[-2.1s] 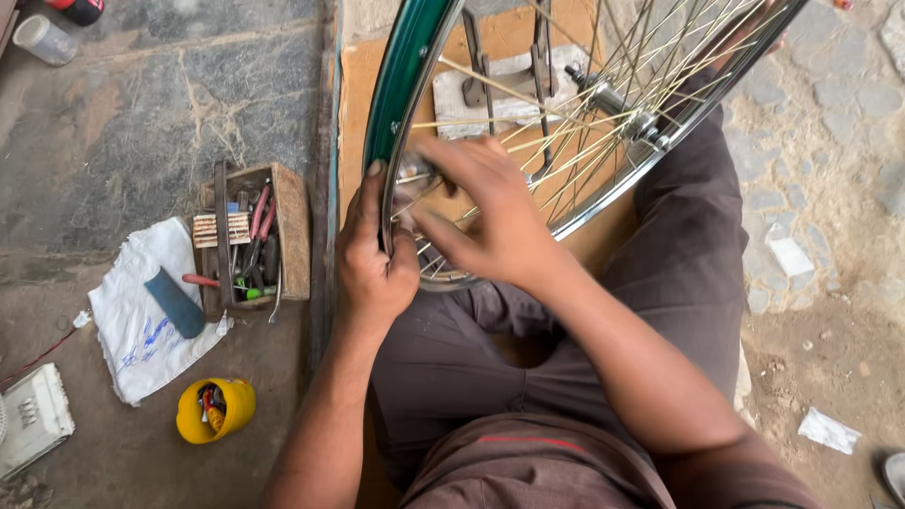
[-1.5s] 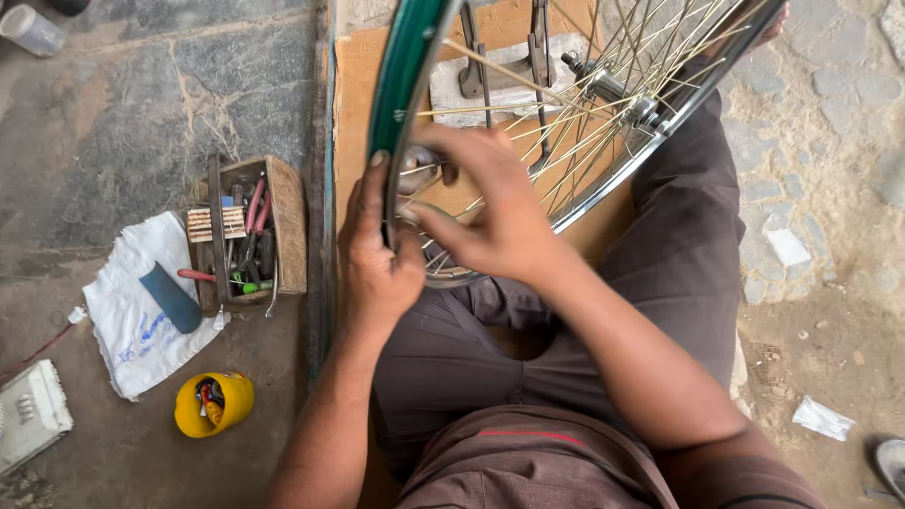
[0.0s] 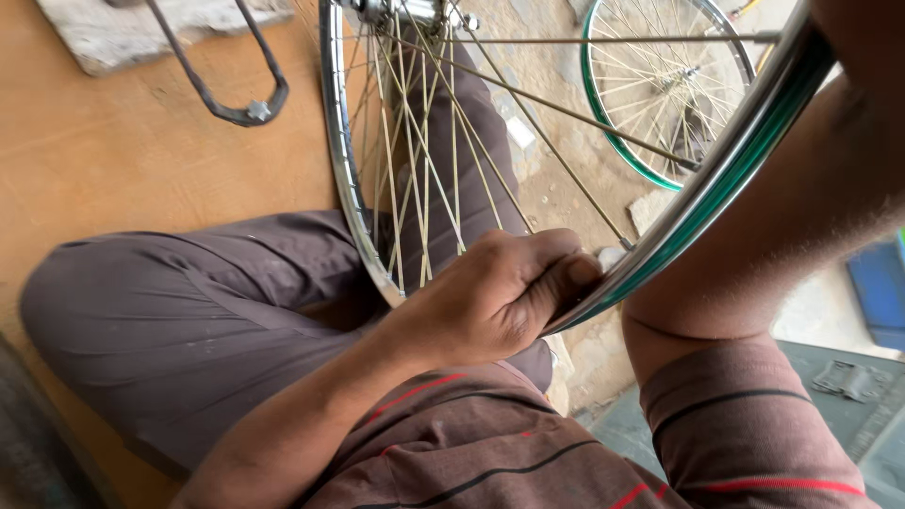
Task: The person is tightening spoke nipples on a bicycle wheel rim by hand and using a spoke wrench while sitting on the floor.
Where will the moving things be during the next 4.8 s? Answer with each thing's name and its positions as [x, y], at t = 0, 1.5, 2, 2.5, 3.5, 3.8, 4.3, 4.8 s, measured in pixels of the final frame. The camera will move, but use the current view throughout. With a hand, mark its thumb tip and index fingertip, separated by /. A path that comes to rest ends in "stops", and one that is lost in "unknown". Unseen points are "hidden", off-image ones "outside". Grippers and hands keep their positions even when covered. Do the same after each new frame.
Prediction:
green-rimmed bicycle wheel: [417, 17] [429, 74] [426, 79] [417, 83] [314, 142] [322, 140] [318, 129] [307, 127]
round metal spoke wrench: hidden hidden hidden hidden [266, 245] [201, 229] [51, 193] [65, 264]
left hand: [586, 273]/[564, 295] [638, 297]/[628, 300] [610, 275]/[594, 276] [597, 299]/[581, 300] [37, 313]/[75, 264] outside/[13, 271] outside outside

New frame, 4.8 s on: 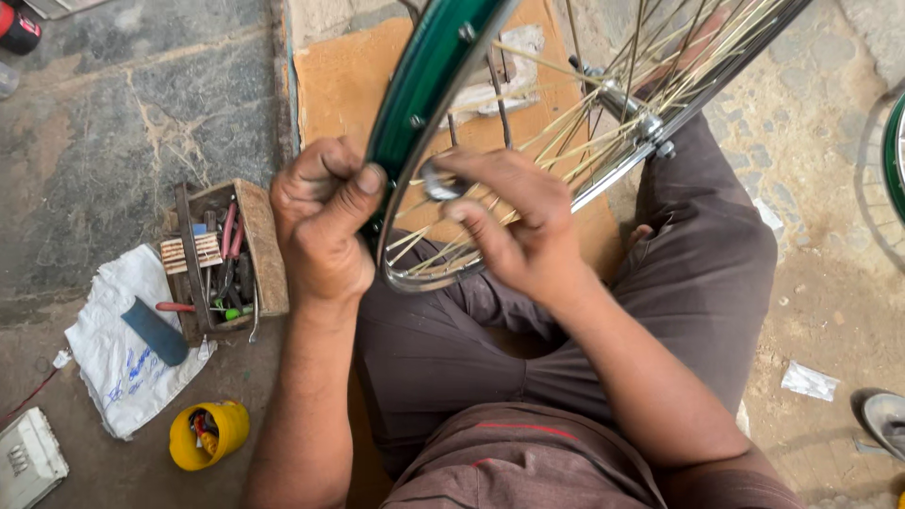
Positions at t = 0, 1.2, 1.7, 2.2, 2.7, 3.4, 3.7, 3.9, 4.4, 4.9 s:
green-rimmed bicycle wheel: [622, 106] [596, 114] [631, 100] [646, 109] [663, 99] [655, 99] [653, 100] [651, 109] [658, 88] [668, 105]
round metal spoke wrench: [444, 180] [438, 202] [443, 192] [437, 195] [454, 192] [454, 193] [447, 188] [449, 197] [501, 174] [450, 183]
left hand: [377, 173]/[365, 189] [328, 190]/[337, 194] [371, 244]/[364, 186] [382, 187]/[325, 153] [401, 176]/[343, 147] [403, 178]/[344, 151] [400, 181]/[342, 155] [397, 177]/[353, 159] [410, 211]/[419, 236] [380, 178]/[406, 197]
right hand: [439, 200]/[449, 154] [444, 246]/[453, 178] [438, 230]/[439, 164] [434, 228]/[440, 163] [458, 220]/[457, 169] [449, 224]/[456, 153] [443, 232]/[445, 164] [444, 226]/[446, 173] [486, 216]/[492, 183] [429, 193]/[433, 157]

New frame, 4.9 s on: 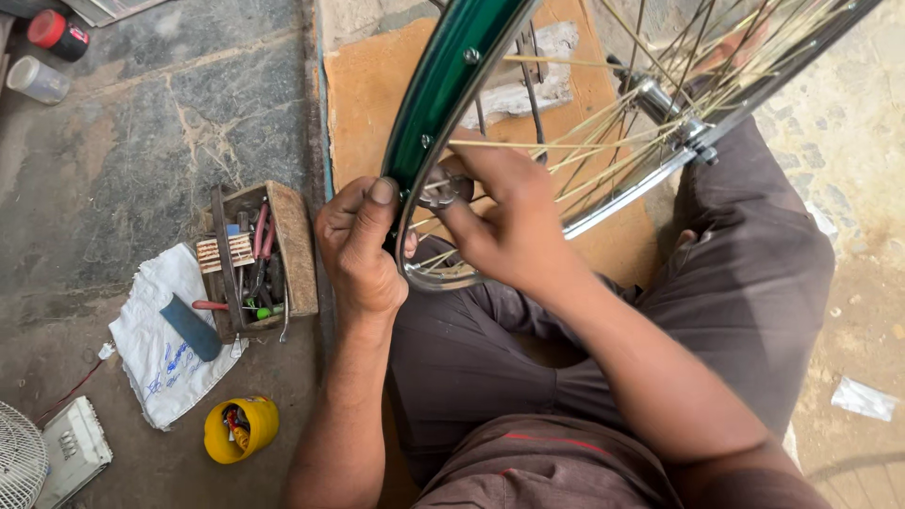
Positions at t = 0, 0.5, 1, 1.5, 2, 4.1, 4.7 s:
green-rimmed bicycle wheel: [662, 107] [649, 112] [650, 113] [646, 106] [643, 96] [618, 216] [747, 102]
round metal spoke wrench: [444, 189] [426, 195] [425, 196] [433, 184] [479, 163] hidden hidden
left hand: [375, 185]/[402, 204] [365, 183]/[390, 210] [362, 183]/[393, 207] [367, 182]/[398, 205] [397, 172]/[417, 183] [577, 280]/[585, 301] [583, 294]/[564, 331]
right hand: [423, 199]/[426, 164] [426, 222]/[431, 162] [431, 205]/[427, 160] [427, 203]/[425, 163] [467, 200]/[486, 169] unknown

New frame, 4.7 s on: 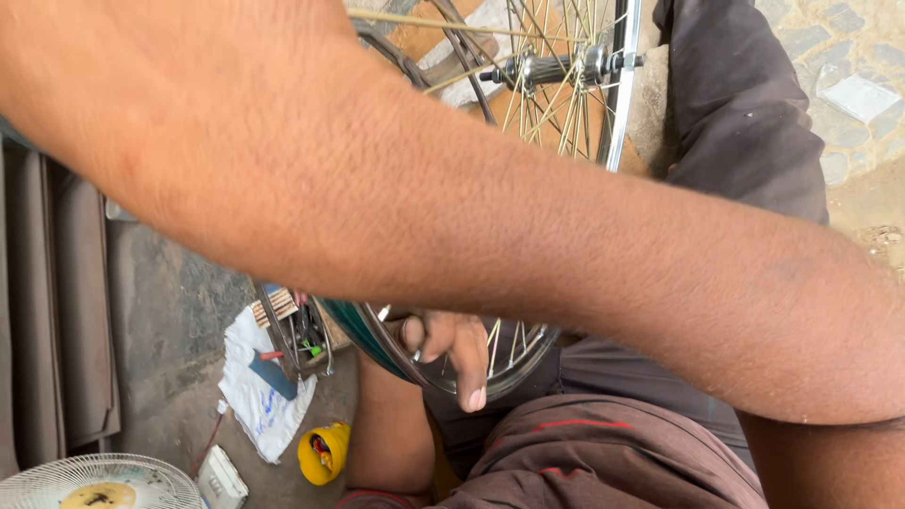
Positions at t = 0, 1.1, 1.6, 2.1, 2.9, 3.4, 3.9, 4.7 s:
green-rimmed bicycle wheel: [544, 68] [553, 75] [569, 61] [573, 53] [528, 175] [569, 107] [523, 99] [425, 161]
left hand: [402, 339]/[417, 364] [423, 355]/[440, 368] [428, 354]/[446, 363] [427, 359]/[446, 364] [550, 384]/[581, 390] [740, 363]/[726, 373] [678, 368]/[672, 374] [329, 306]/[345, 267]
right hand: [312, 136]/[317, 147] [353, 121]/[349, 108] [353, 118]/[346, 94] [356, 113]/[348, 76] [500, 120]/[507, 50] [883, 85]/outside unknown

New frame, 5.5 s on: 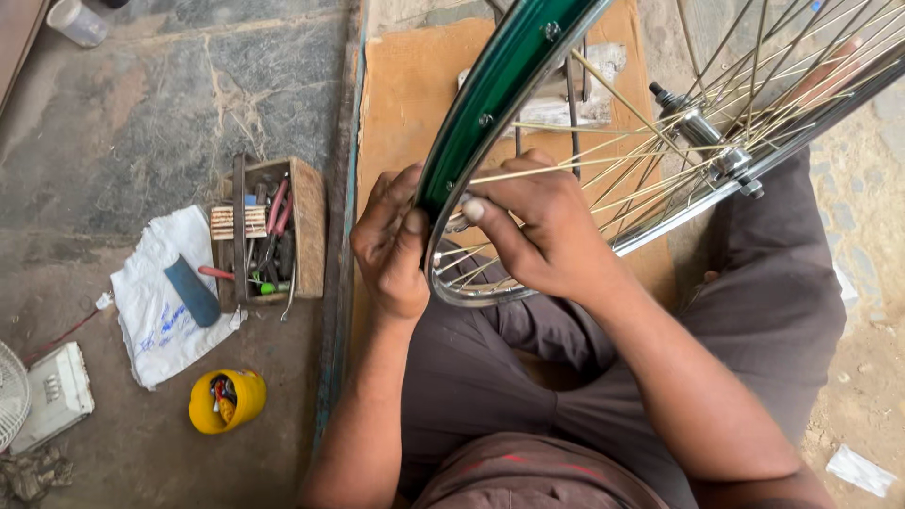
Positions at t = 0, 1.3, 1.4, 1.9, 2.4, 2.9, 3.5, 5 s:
green-rimmed bicycle wheel: [700, 134] [699, 137] [709, 146] [713, 144] [705, 138] [712, 137] [717, 128] [735, 142]
round metal spoke wrench: [458, 216] [454, 225] [449, 227] [465, 233] [458, 230] [472, 218] [464, 216] [500, 180]
left hand: [415, 214]/[425, 169] [409, 210]/[395, 136] [406, 206]/[395, 135] [421, 224]/[416, 150] [421, 216]/[399, 144] [429, 208]/[404, 135] [425, 199]/[404, 130] [440, 168]/[415, 111]
right hand: [469, 209]/[455, 186] [459, 247]/[460, 203] [454, 246]/[454, 202] [466, 247]/[460, 217] [479, 237]/[462, 210] [467, 233]/[464, 174] [466, 224]/[459, 184] [478, 209]/[497, 146]

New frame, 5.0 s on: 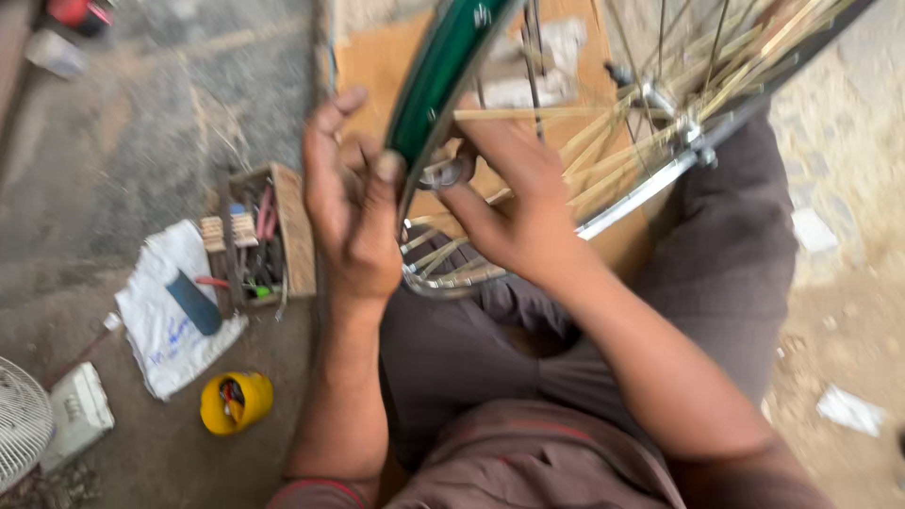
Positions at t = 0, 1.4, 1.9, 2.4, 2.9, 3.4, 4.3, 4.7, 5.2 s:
green-rimmed bicycle wheel: [662, 110] [645, 107] [655, 118] [660, 116] [666, 122] [664, 121] [682, 100] [658, 114] [676, 108]
round metal spoke wrench: [444, 173] [440, 219] [444, 228] [448, 225] [453, 224] [457, 221] [540, 155] hidden hidden
left hand: [384, 167]/[358, 115] [399, 202]/[407, 176] [408, 202]/[418, 175] [406, 197]/[413, 168] [410, 196]/[420, 169] [417, 201]/[426, 172] [412, 165]/[413, 189] [405, 168]/[410, 166] [412, 163]/[412, 159]
right hand: [426, 202]/[435, 140] [455, 229]/[441, 175] [453, 264]/[453, 237] [452, 256]/[449, 187] [470, 218]/[458, 180] [445, 245]/[451, 172] [549, 155]/[553, 135] [449, 191]/[435, 153] [451, 182]/[472, 176]

